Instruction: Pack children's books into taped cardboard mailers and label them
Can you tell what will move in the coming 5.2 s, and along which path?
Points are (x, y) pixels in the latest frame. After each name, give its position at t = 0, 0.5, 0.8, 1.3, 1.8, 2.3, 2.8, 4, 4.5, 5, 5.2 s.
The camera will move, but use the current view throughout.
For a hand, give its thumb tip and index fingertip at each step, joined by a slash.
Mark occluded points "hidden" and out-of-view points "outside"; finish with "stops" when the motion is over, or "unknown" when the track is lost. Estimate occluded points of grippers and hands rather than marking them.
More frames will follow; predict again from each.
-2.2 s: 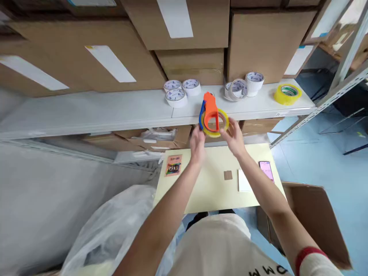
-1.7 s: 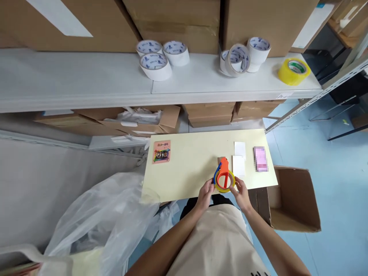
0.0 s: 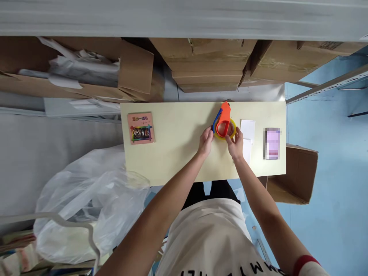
orange and blue tape dispenser: (224, 123) (222, 138) (222, 140) stops
white foam wrapping sheet: hidden hidden hidden hidden hidden (126, 203) (52, 249) (149, 183) (167, 163) (175, 162) (172, 164)
left hand: (212, 129)/(215, 125) (211, 148)/(211, 143) (195, 164)/(194, 158) (127, 212)/(133, 200) (93, 225)/(96, 218) (130, 217)/(134, 209) (71, 234)/(74, 221) (112, 179)/(120, 168) (169, 169)/(166, 151) (170, 179)/(158, 155) (168, 184)/(157, 160)
right hand: (226, 134)/(235, 126) (225, 151)/(234, 141) (222, 152)/(232, 138) (159, 185)/(161, 168) (105, 219)/(103, 217) (139, 193)/(140, 191) (29, 257)/(31, 244) (189, 159)/(182, 160) (181, 165)/(171, 162) (192, 179)/(191, 159) (196, 173)/(194, 160)

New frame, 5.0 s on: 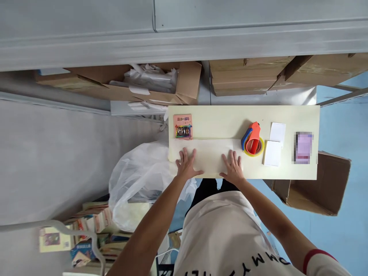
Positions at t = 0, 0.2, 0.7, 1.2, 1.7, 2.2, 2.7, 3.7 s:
small pink children's book: (183, 126) (183, 126) (181, 128) (184, 133) (222, 160) (226, 160) (226, 160) (222, 155)
white foam wrapping sheet: (207, 157) (205, 159) (198, 163) (198, 163) (198, 163) (198, 163) (201, 161) (202, 158)
left hand: (203, 172)/(194, 150) (201, 176)/(192, 154) (180, 138)/(179, 133) (177, 143)/(182, 136) (217, 168)/(216, 157) (224, 170)/(222, 158) (222, 171)/(223, 160) (218, 164)/(218, 160)
right hand: (221, 174)/(222, 155) (225, 169)/(224, 157) (190, 137)/(193, 130) (195, 141)/(200, 134) (231, 169)/(230, 162) (235, 167)/(237, 158) (231, 164)/(233, 161) (221, 171)/(224, 159)

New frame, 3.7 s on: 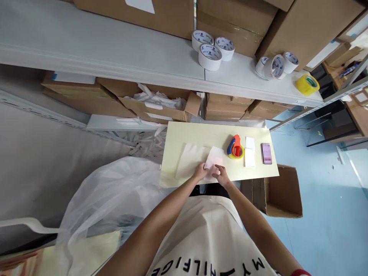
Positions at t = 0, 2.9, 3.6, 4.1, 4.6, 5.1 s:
small pink children's book: (214, 159) (185, 149) (178, 136) stops
white foam wrapping sheet: (198, 162) (184, 150) (178, 136) stops
left hand: (210, 170)/(209, 166) (179, 158)/(177, 156) (174, 162)/(172, 158) (176, 180)/(176, 176) (183, 232)/(182, 225) outside
right hand: (213, 176)/(214, 166) (189, 163)/(191, 156) (191, 164)/(194, 155) (207, 177)/(207, 174) (206, 187)/(205, 188) outside

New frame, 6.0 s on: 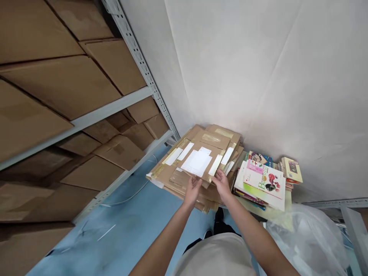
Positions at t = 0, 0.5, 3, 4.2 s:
cardboard mailer box with white labels: (201, 162) (196, 163) outside outside
left hand: (201, 178)/(196, 175) (190, 175)/(192, 176) outside outside
right hand: (211, 176)/(216, 169) (205, 175)/(208, 174) unknown

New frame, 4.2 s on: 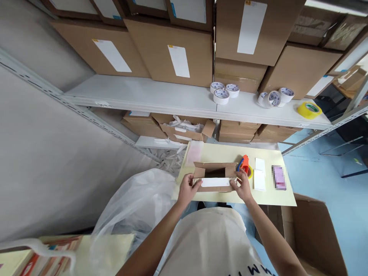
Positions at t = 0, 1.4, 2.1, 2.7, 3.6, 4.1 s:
orange and blue tape dispenser: (245, 166) (245, 166) (245, 166) (245, 166) (244, 161) (220, 167)
left hand: (200, 180)/(196, 176) (207, 181)/(204, 165) (205, 185)/(203, 168) (191, 162)/(186, 158) (211, 186)/(213, 171) (208, 176)/(212, 171)
right hand: (233, 181)/(234, 171) (234, 177)/(234, 167) (205, 183)/(209, 170) (203, 188)/(208, 172) (244, 167)/(248, 161) (222, 158)/(226, 165)

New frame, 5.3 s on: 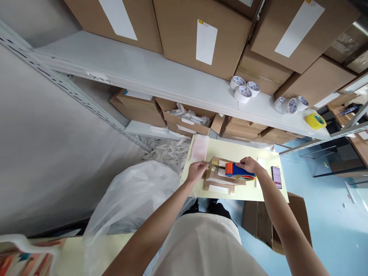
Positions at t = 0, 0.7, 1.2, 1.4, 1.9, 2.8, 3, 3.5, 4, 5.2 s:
orange and blue tape dispenser: (239, 172) (243, 171) (242, 164) (242, 167) (234, 172) (249, 171) (256, 171) (264, 172) (254, 169) (252, 175)
cardboard mailer box with white labels: (220, 176) (223, 176) (225, 176) (225, 176) (223, 178) (228, 177) (229, 174) stops
left hand: (208, 165)/(208, 168) (215, 167)/(212, 165) (215, 167)/(211, 168) (210, 164)/(210, 169) (209, 167)/(205, 166) (223, 183)/(223, 160) (224, 183)/(223, 160) (240, 182)/(242, 166) (244, 184)/(244, 169) (211, 172)/(207, 169)
right hand: (234, 163)/(240, 169) (239, 163)/(243, 170) (237, 155)/(243, 162) (239, 160)/(243, 166) (233, 166)/(239, 169) (252, 173)/(247, 170) (259, 172)/(254, 169) (260, 172)/(259, 171) (254, 170)/(253, 169) (243, 177)/(240, 169)

